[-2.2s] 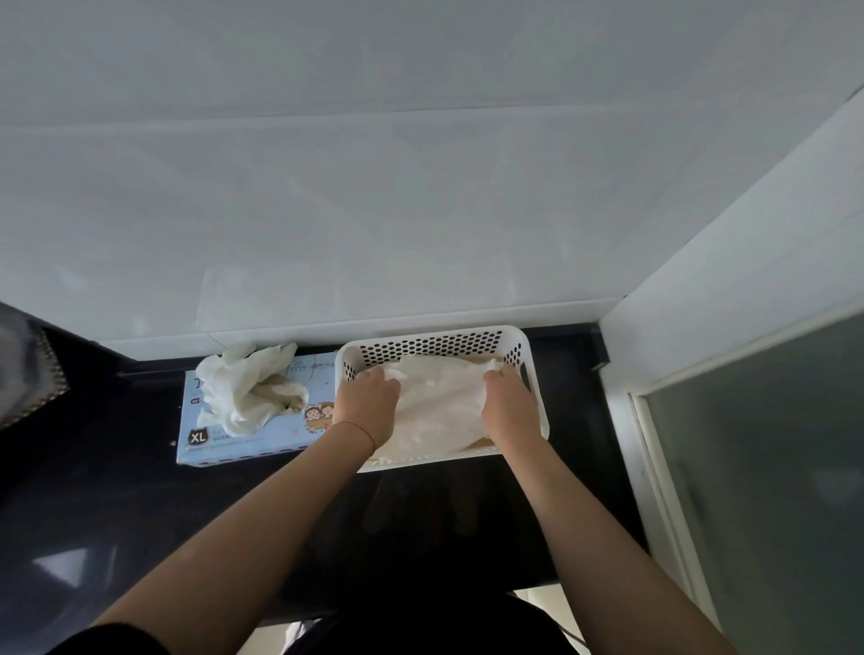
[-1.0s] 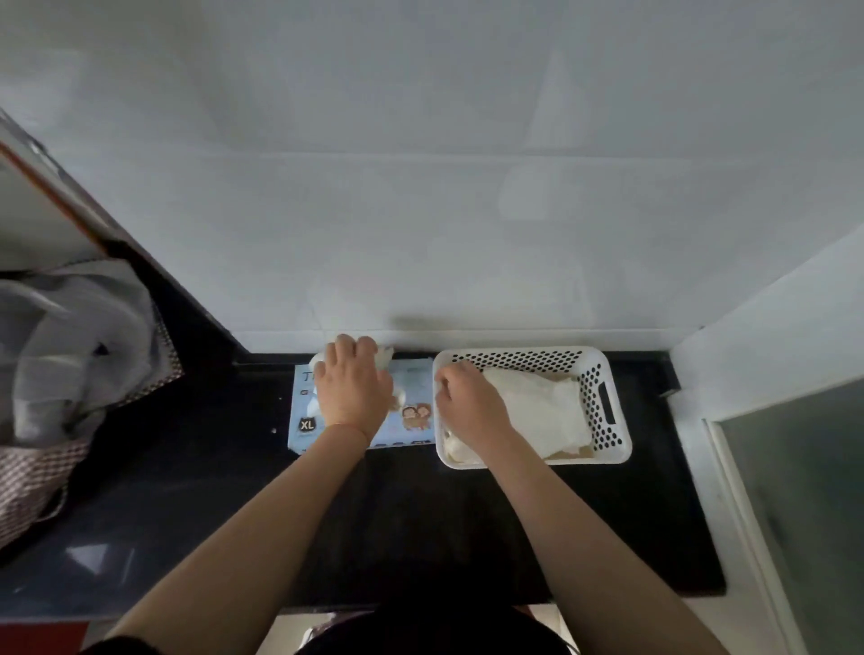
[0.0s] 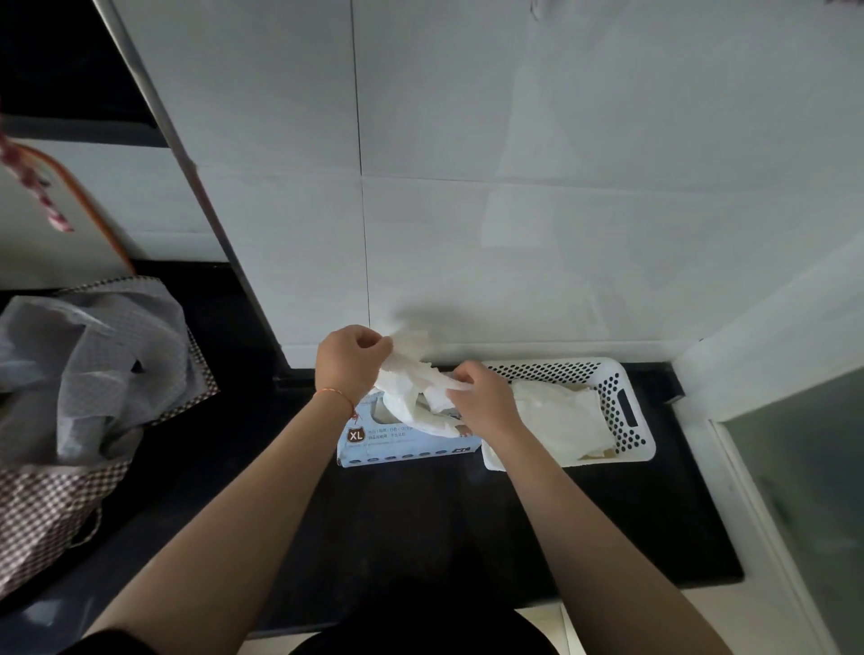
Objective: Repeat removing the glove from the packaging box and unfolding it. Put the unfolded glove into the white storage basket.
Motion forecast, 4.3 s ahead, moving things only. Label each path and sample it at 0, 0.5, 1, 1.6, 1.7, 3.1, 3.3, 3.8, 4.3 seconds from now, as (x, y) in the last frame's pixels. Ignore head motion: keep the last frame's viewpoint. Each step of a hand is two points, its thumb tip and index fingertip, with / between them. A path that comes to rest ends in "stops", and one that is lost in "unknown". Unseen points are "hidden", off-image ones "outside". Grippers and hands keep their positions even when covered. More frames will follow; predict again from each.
white disposable glove: (412, 382) (419, 372) (443, 364) (530, 358) (536, 355) (567, 418) (568, 417) (546, 421) (546, 421)
left hand: (386, 336)/(386, 347) (435, 367)/(427, 346) (440, 331)/(450, 337) (505, 356)/(495, 366) (501, 356)/(494, 370) (537, 400)/(530, 392) (533, 429)/(526, 393) (497, 381)/(489, 387) (390, 401)/(391, 409)
right hand: (455, 390)/(452, 386) (433, 335)/(442, 339) (486, 308)/(479, 305) (558, 302)/(552, 300) (569, 301)/(562, 297) (600, 420)/(583, 402) (599, 419)/(589, 405) (562, 395)/(553, 387) (476, 398)/(472, 402)

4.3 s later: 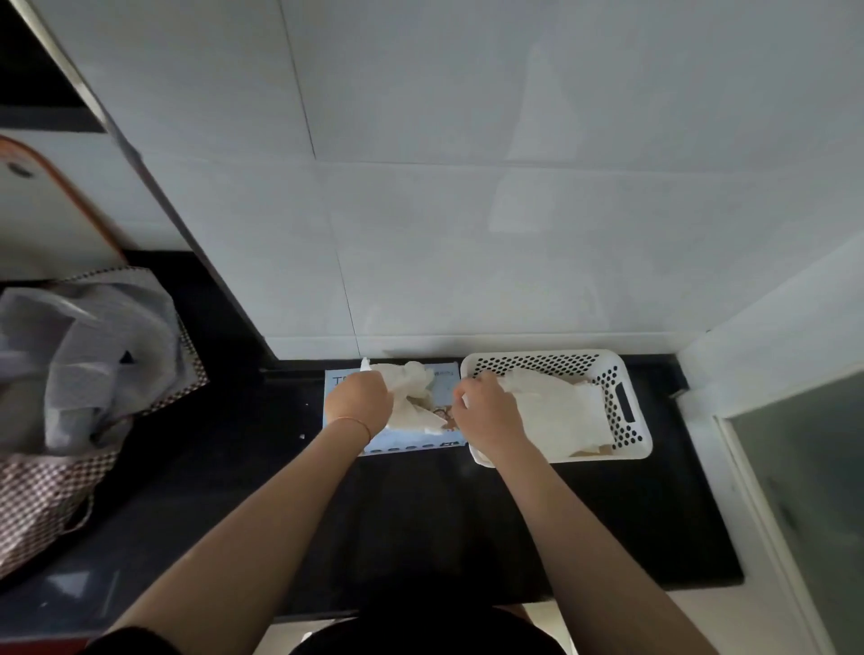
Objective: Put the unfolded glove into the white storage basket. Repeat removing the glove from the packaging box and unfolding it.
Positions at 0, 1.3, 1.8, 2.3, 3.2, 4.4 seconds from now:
white disposable glove: (402, 402) (384, 380) (389, 398) (489, 352) (568, 398) (546, 421)
left hand: (373, 394)/(375, 403) (390, 299)/(383, 316) (460, 361)/(462, 347) (463, 354)/(448, 375) (512, 358)/(511, 375) (477, 369)/(469, 365)
right hand: (461, 392)/(458, 396) (406, 385)/(417, 367) (436, 308)/(483, 345) (542, 308)/(547, 337) (595, 391)/(587, 399) (542, 385)/(544, 384)

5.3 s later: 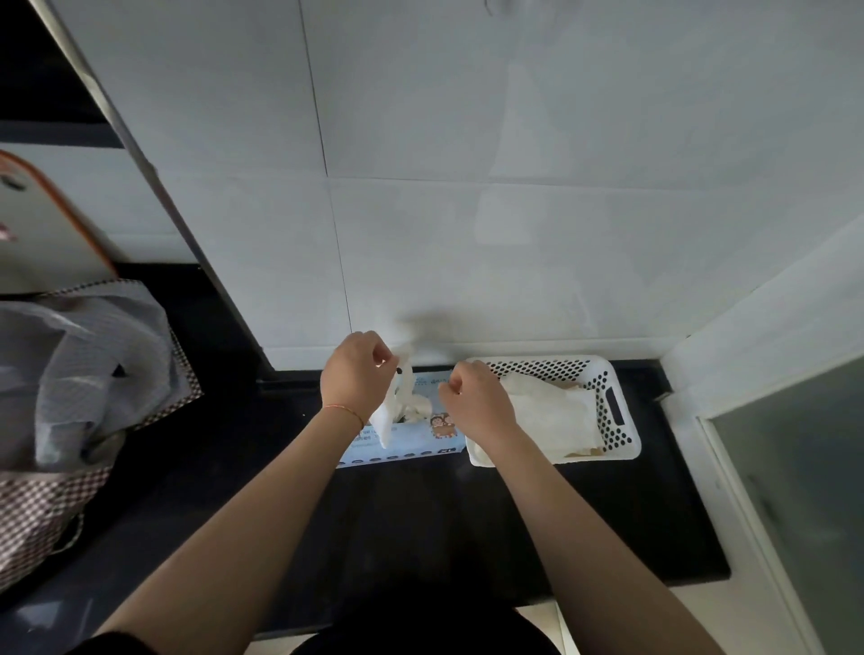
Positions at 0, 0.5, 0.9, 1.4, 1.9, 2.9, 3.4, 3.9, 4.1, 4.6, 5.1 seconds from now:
white disposable glove: (397, 398) (409, 364) (451, 399) (467, 374) (505, 394) (545, 422) (535, 420) stops
bunch of white gloves: hidden hidden hidden hidden hidden (407, 403) (407, 403) (407, 403) (407, 403) (407, 403) (372, 410)
left hand: (389, 353)/(384, 361) (368, 321)/(375, 333) (449, 358)/(442, 347) (453, 382)/(444, 385) (483, 358)/(477, 374) (526, 393)/(525, 388) (500, 412)/(495, 413) (414, 399)/(404, 378) (386, 401)/(380, 409) (382, 443)/(367, 377) (382, 444)/(365, 376)
right hand: (449, 382)/(457, 395) (423, 383)/(428, 382) (431, 344)/(456, 359) (476, 319)/(482, 331) (549, 340)/(545, 352) (582, 397)/(577, 394) (592, 395)/(591, 378) (493, 385)/(493, 387) (455, 399)/(455, 408) (379, 437)/(366, 415) (369, 412)/(368, 402)

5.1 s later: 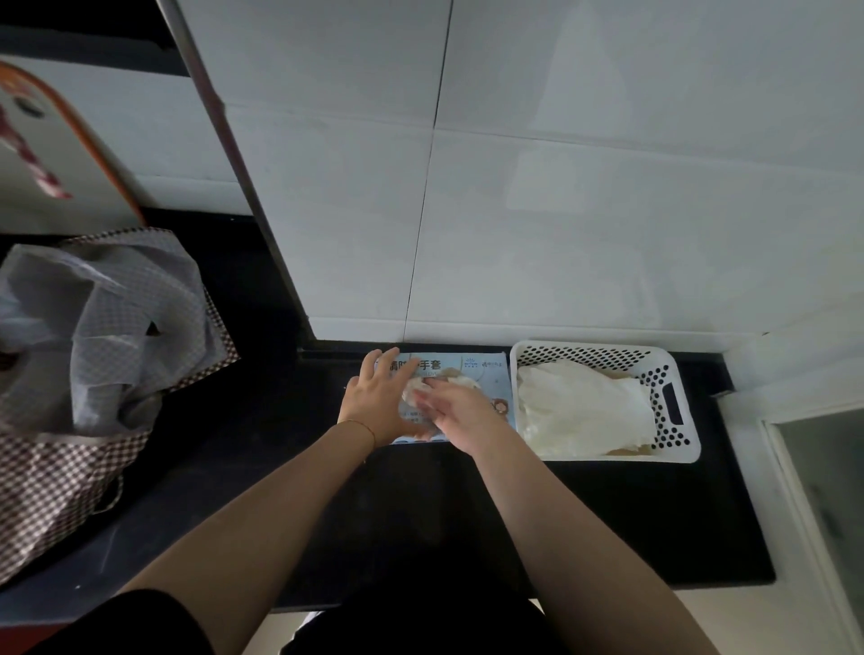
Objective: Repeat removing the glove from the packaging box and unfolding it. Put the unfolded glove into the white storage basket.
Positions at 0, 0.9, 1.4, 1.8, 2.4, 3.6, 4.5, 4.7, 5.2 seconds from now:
white disposable glove: hidden hidden hidden hidden (455, 450) (521, 559) (742, 488) (684, 488) (723, 433)
bunch of white gloves: (425, 393) (434, 385) (444, 388) (452, 392) (459, 397) (449, 404) (472, 398) stops
left hand: (432, 428)/(414, 353) (434, 432)/(412, 354) (433, 422)/(402, 339) (431, 412)/(407, 335) (455, 325)/(449, 307) (474, 330)/(484, 318) (554, 367)/(542, 369) (542, 390)/(549, 393) (571, 359)/(565, 381)
right hand: (419, 393)/(417, 382) (462, 350)/(464, 366) (474, 363)/(476, 374) (456, 375)/(484, 342) (470, 303)/(473, 317) (472, 343)/(467, 337) (651, 332)/(643, 344) (624, 390)/(618, 393) (654, 395)/(648, 393)

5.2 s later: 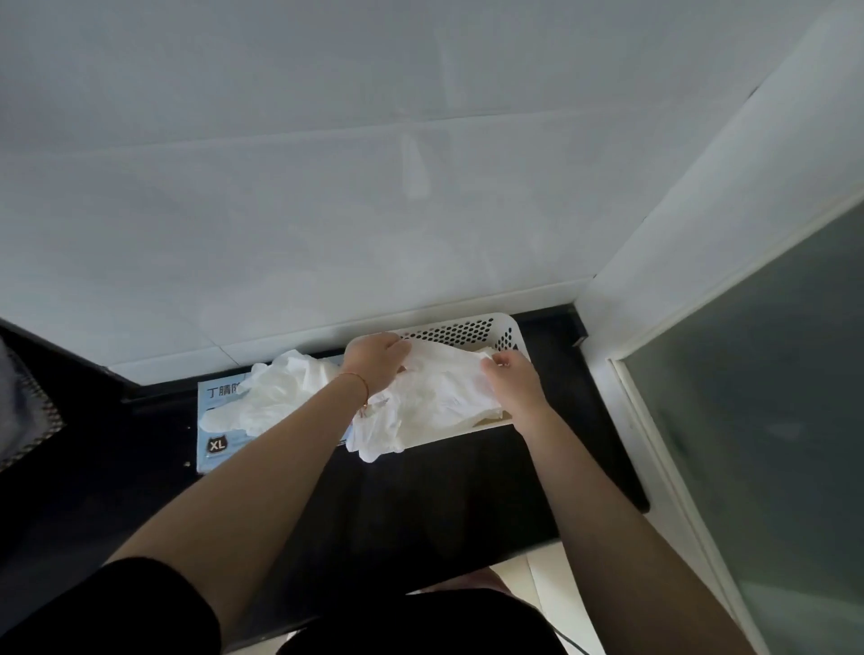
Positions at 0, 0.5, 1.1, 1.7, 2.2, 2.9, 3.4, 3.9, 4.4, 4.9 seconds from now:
white disposable glove: (427, 396) (468, 373) (452, 372) (344, 428) (344, 428) (344, 428) (344, 428) hidden hidden hidden
white disposable glove: hidden hidden hidden (222, 400) (115, 391) (193, 423) (291, 393) (344, 403) (440, 374) (454, 372)
left hand: (400, 345)/(398, 367) (429, 408)/(429, 358) (426, 392)/(414, 355) (278, 371)/(281, 378) (292, 321)/(303, 325) (344, 350)/(352, 309) (368, 382)/(350, 391) (369, 380)/(346, 380) (403, 356)/(409, 340) (438, 403)/(432, 356)
right hand: (489, 360)/(487, 359) (490, 356)/(487, 344) (477, 359)/(471, 347) (289, 410)/(307, 388) (291, 305)/(310, 319) (343, 348)/(350, 347) (415, 313)/(403, 311) (446, 342)/(439, 337) (500, 390)/(489, 360) (492, 372)/(488, 349)

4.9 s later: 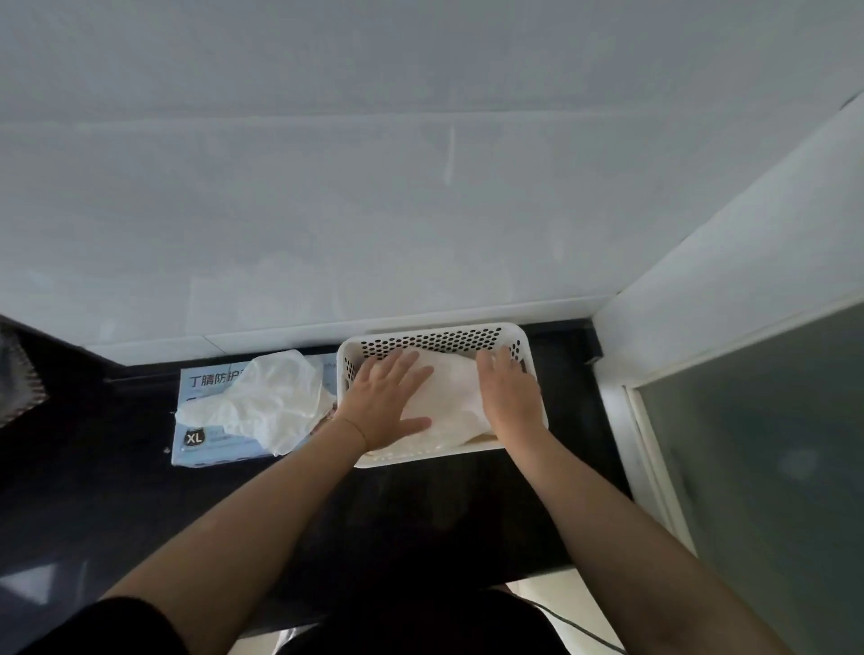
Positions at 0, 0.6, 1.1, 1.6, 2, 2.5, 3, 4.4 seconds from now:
white disposable glove: (443, 400) (323, 456) (323, 456) (323, 456) (323, 456) (323, 456) hidden hidden
white disposable glove: hidden (291, 396) (267, 401) (193, 329) (271, 348) (327, 400) (393, 410) (437, 404)
left hand: (429, 416)/(429, 363) (264, 380)/(263, 377) (238, 379)/(241, 386) (168, 295)/(180, 317) (249, 344)/(265, 339) (319, 345)/(314, 363) (381, 352)/(392, 354) (303, 402)/(285, 368)
right hand: (493, 386)/(490, 361) (321, 378)/(327, 392) (306, 396)/(303, 399) (229, 285)/(236, 306) (308, 289)/(304, 288) (399, 310)/(408, 327) (464, 382)/(462, 377) (349, 388)/(348, 389)

